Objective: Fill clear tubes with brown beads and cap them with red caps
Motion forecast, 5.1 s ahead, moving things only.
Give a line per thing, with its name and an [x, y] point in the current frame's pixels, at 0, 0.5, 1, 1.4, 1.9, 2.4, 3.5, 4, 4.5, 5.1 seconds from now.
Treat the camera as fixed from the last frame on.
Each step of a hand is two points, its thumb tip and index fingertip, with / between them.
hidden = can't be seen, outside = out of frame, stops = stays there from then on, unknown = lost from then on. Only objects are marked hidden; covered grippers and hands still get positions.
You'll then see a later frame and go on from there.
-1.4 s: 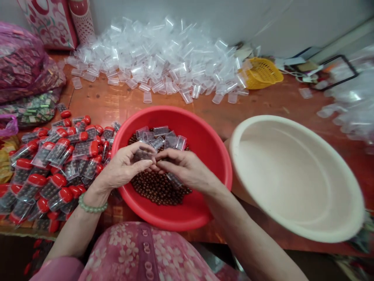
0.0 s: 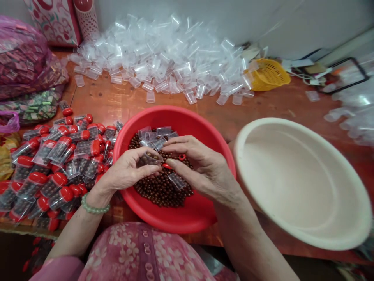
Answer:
clear tube of brown beads: [151, 159] [149, 163] [147, 161] [141, 152] [152, 154] [149, 158] [152, 163] [150, 161] [148, 161] [149, 165]
red cap: [167, 166] [167, 166] [167, 166] [167, 166] [171, 167] [172, 157] [169, 189] [165, 174] [164, 167] [145, 159]
left hand: [165, 169]/[162, 162] [170, 172]/[162, 168] [167, 171]/[157, 170] [148, 168]/[156, 147] [158, 160]/[165, 149] [164, 165]/[161, 157] [169, 170]/[167, 165] [170, 168]/[164, 162] [169, 172]/[164, 164] [170, 176]/[164, 176]
right hand: [169, 160]/[161, 154] [152, 170]/[153, 164] [150, 169]/[159, 166] [167, 165]/[167, 162] [178, 163]/[177, 167] [181, 163]/[178, 163] [164, 181]/[169, 175] [167, 172]/[167, 168] [170, 166]/[172, 164] [157, 157]/[155, 151]

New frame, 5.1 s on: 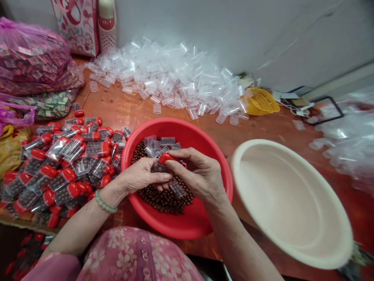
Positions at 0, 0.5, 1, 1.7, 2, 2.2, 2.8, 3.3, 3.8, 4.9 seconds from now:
clear tube of brown beads: [160, 168] [158, 170] [160, 168] [156, 167] [157, 168] [160, 169] [154, 169] [158, 174] [171, 173] [167, 179]
red cap: [166, 158] [162, 159] [164, 159] [161, 157] [162, 160] [164, 161] [159, 157] [161, 163] [176, 161] [168, 168]
left hand: [180, 179]/[172, 180] [168, 170]/[169, 176] [172, 173]/[169, 175] [173, 173]/[163, 176] [174, 173]/[166, 176] [176, 178]/[172, 175] [171, 168]/[164, 176] [172, 176]/[168, 185] [151, 146]/[171, 169] [162, 155]/[170, 173]
right hand: [168, 162]/[166, 156] [163, 163]/[163, 157] [169, 157]/[170, 155] [165, 159]/[167, 158] [166, 162]/[168, 160] [166, 165]/[165, 162] [143, 183]/[157, 151] [152, 178]/[156, 156] [159, 177]/[170, 154] [154, 179]/[160, 159]

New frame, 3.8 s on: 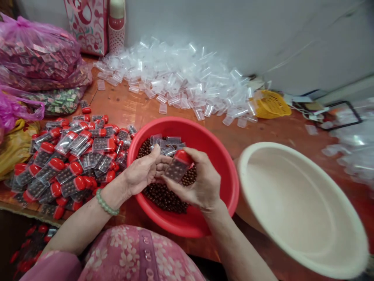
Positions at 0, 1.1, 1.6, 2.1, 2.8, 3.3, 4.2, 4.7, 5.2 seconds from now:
clear tube of brown beads: [177, 169] [172, 175] [140, 154] [110, 136] hidden hidden hidden hidden hidden
red cap: [183, 157] [174, 164] [144, 145] [116, 127] hidden hidden hidden hidden hidden
clear tube of brown beads: [181, 187] [181, 187] [181, 187] [181, 187] [189, 184] [197, 181] [172, 162] [171, 156] [179, 159]
red cap: hidden hidden [193, 161] [180, 158] [218, 163] [229, 161] [191, 167] [196, 160] [203, 159]
left hand: [157, 142]/[177, 165] [169, 151]/[175, 170] unknown
right hand: [165, 173]/[178, 150] [160, 175]/[167, 154] [208, 164]/[202, 161] [190, 159]/[189, 162] [210, 165]/[213, 171] [226, 166]/[214, 162] [195, 173]/[188, 160] [212, 158]/[205, 159] [202, 161]/[204, 147]

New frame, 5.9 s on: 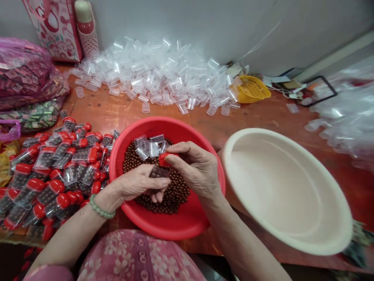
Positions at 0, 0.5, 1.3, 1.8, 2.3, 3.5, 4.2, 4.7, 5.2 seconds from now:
clear tube of brown beads: [159, 173] [157, 172] [160, 174] [158, 174] [159, 174] [156, 174] [155, 176] [158, 176] [159, 181]
red cap: [166, 159] [163, 162] [168, 163] [164, 163] [165, 166] [159, 164] [158, 169] [159, 171] [159, 176]
left hand: [176, 181]/[164, 192] [176, 181]/[162, 190] [178, 183]/[162, 188] [177, 183]/[163, 186] [177, 184]/[167, 181] [175, 186]/[163, 190] [176, 191]/[158, 189] [174, 190]/[162, 190] [175, 197]/[165, 193]
right hand: [164, 156]/[167, 154] [161, 159]/[164, 157] [165, 160]/[168, 158] [162, 160]/[165, 159] [164, 162]/[166, 162] [161, 161]/[163, 162] [159, 169]/[163, 170] [157, 172]/[163, 172] [154, 200]/[161, 173]

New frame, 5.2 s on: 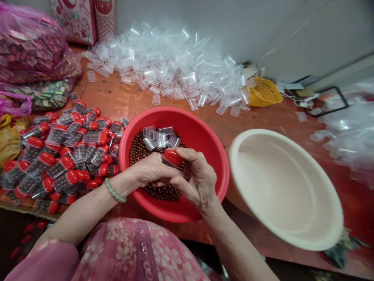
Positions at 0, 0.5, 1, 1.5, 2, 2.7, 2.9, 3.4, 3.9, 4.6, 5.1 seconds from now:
clear tube of brown beads: [168, 165] [167, 172] [167, 168] [167, 177] [166, 179] [167, 181] [167, 181] [165, 183] [165, 186] [165, 181] [169, 189]
red cap: [172, 158] [170, 162] [169, 161] [170, 167] [169, 164] [168, 169] [168, 169] [170, 171] [170, 174] [170, 169] [169, 178]
left hand: [184, 180]/[174, 176] [182, 184]/[172, 181] [184, 182]/[174, 177] [186, 187]/[173, 183] [187, 171]/[176, 183] [167, 158]/[171, 174] [168, 155]/[171, 174] [160, 147]/[176, 184] [163, 148]/[174, 191] [170, 149]/[174, 183] [168, 167]/[171, 185]
right hand: [165, 179]/[174, 156] [159, 181]/[166, 155] [153, 189]/[169, 156] [161, 182]/[171, 158] [158, 182]/[170, 158] [157, 182]/[166, 161] [157, 182]/[165, 161] [175, 171]/[172, 166] [174, 175]/[174, 172] [151, 191]/[168, 159] [153, 194]/[161, 170]

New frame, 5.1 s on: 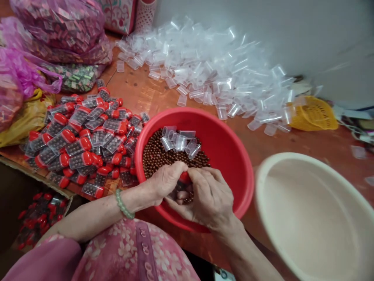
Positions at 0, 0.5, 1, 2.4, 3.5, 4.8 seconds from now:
clear tube of brown beads: [182, 188] [153, 189] hidden hidden hidden hidden
red cap: [185, 177] [92, 170] [13, 165] hidden hidden hidden
bunch of red-capped bead tubes: [67, 158] [67, 158] [67, 158] [64, 155] outside hidden
handful of red-capped bead tubes: hidden hidden hidden hidden [39, 155] [45, 150]
red-capped bead tube: hidden hidden hidden hidden [70, 185] [95, 168]
right hand: [164, 189]/[179, 168] [142, 191]/[142, 162] [101, 213]/[108, 170] [75, 174]/[67, 152] [26, 236]/outside [89, 175]/[80, 172]

